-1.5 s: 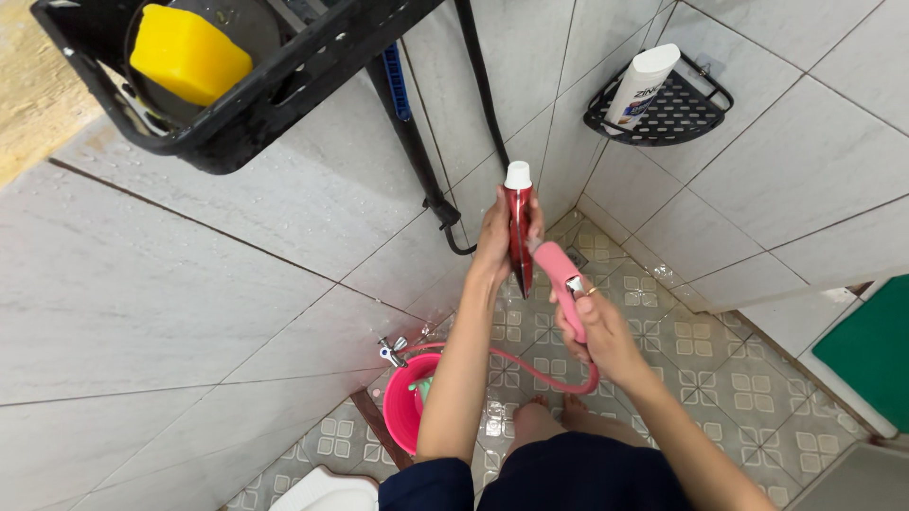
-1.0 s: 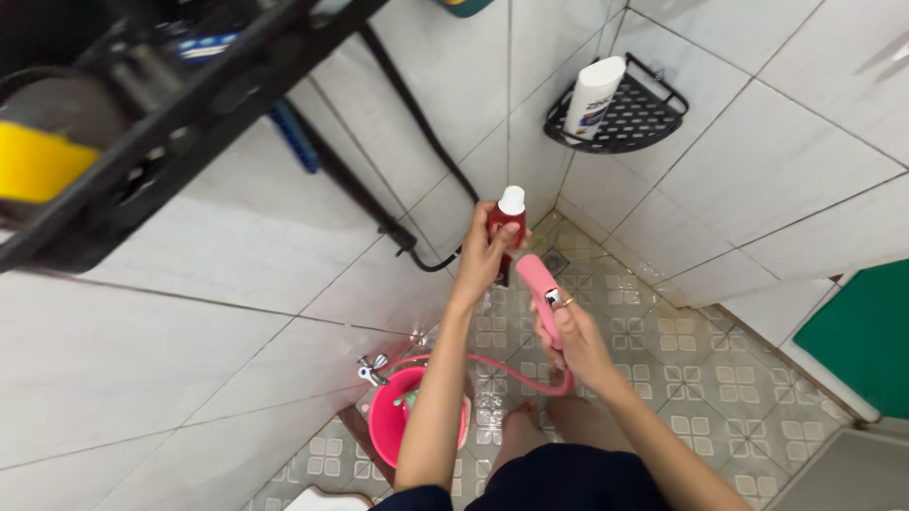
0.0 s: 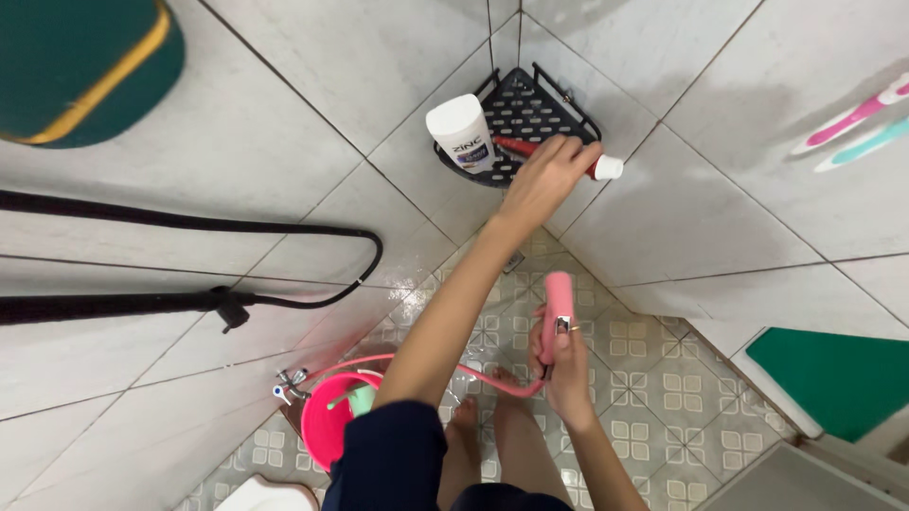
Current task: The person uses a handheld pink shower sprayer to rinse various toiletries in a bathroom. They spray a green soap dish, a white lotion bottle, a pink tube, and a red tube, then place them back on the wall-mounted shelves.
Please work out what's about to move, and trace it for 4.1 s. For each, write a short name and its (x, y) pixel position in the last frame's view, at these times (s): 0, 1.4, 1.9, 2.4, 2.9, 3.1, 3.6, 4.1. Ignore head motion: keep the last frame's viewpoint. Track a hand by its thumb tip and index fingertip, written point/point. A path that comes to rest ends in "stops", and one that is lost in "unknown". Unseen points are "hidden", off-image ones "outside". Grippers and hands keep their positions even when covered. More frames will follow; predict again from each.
pink handheld sprayer with hose: (557, 312) (565, 285) (479, 324) (398, 370) (347, 422) (341, 438) (339, 455) (316, 467)
left hand: (574, 171)/(594, 149) (542, 206)/(547, 195) (454, 220)/(454, 245) (346, 267)/(356, 269) (304, 308)/(315, 333) (289, 340)/(303, 356) (304, 364)/(316, 385) (267, 322)/(277, 352)
right hand: (565, 334)/(538, 314) (572, 309)/(546, 287) (502, 349)/(472, 335) (421, 391)/(403, 383) (361, 456)/(354, 425) (358, 477)/(347, 436) (359, 510)/(346, 447) outside/(330, 459)

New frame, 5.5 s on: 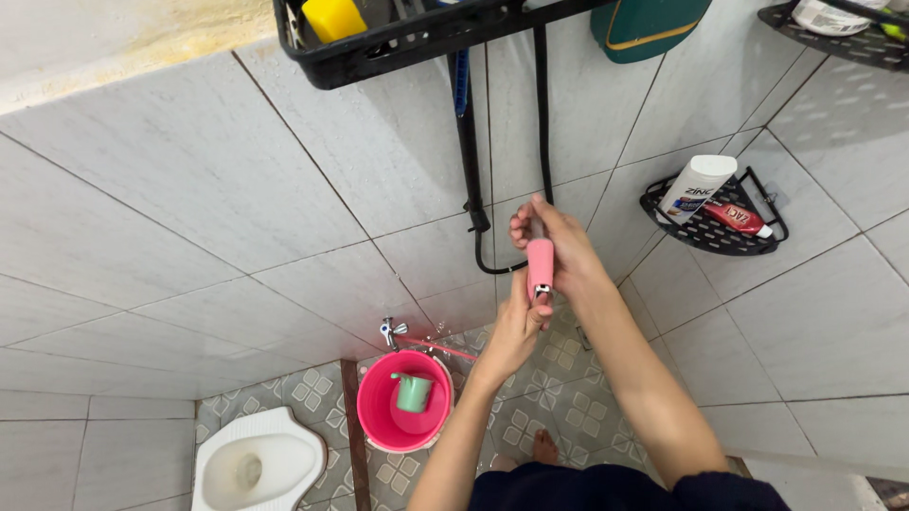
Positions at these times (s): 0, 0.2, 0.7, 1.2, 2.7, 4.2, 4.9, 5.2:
pink handheld sprayer with hose: (540, 273) (528, 268) (513, 271) (560, 266) (823, 231) (790, 201) (870, 167) (882, 152)
left hand: (547, 304)/(544, 274) (523, 301)/(537, 280) (511, 280)/(519, 270) (559, 291)/(547, 254) (709, 244)/(722, 236) (751, 241)/(756, 181) (742, 240)/(745, 177) (745, 243)/(754, 177)
right hand: (535, 195)/(526, 217) (520, 200)/(519, 222) (516, 254)/(516, 249) (558, 306)/(559, 261) (819, 250)/(800, 226) (794, 229)/(759, 198) (870, 201)/(835, 162) (882, 187)/(844, 149)

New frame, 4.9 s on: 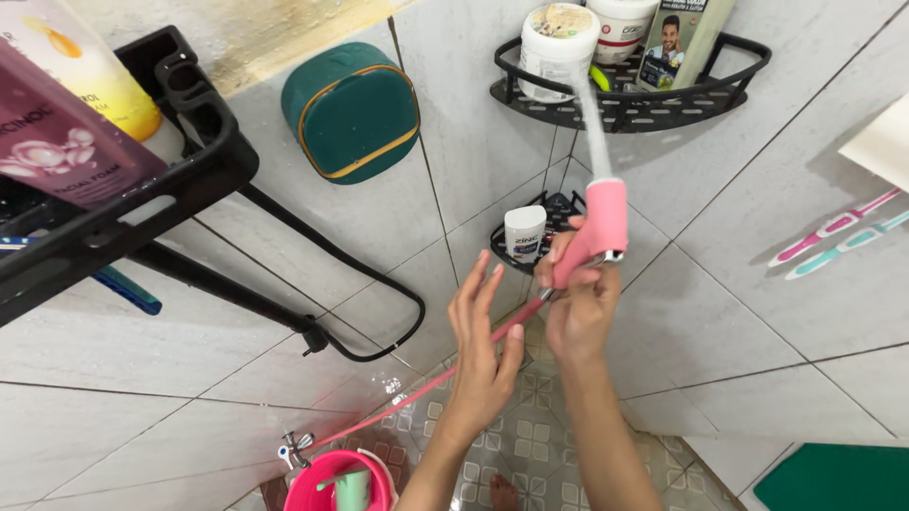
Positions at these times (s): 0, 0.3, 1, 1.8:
pink handheld sprayer with hose: (596, 231) (595, 220) (647, 196) (682, 286)
left hand: (519, 326)/(495, 267) (517, 333)/(496, 271) (527, 342)/(502, 278) (694, 117)/(696, 41)
right hand: (597, 275)/(578, 222) (594, 267)/(575, 213) (636, 244)/(623, 185) (683, 347)/(663, 260)

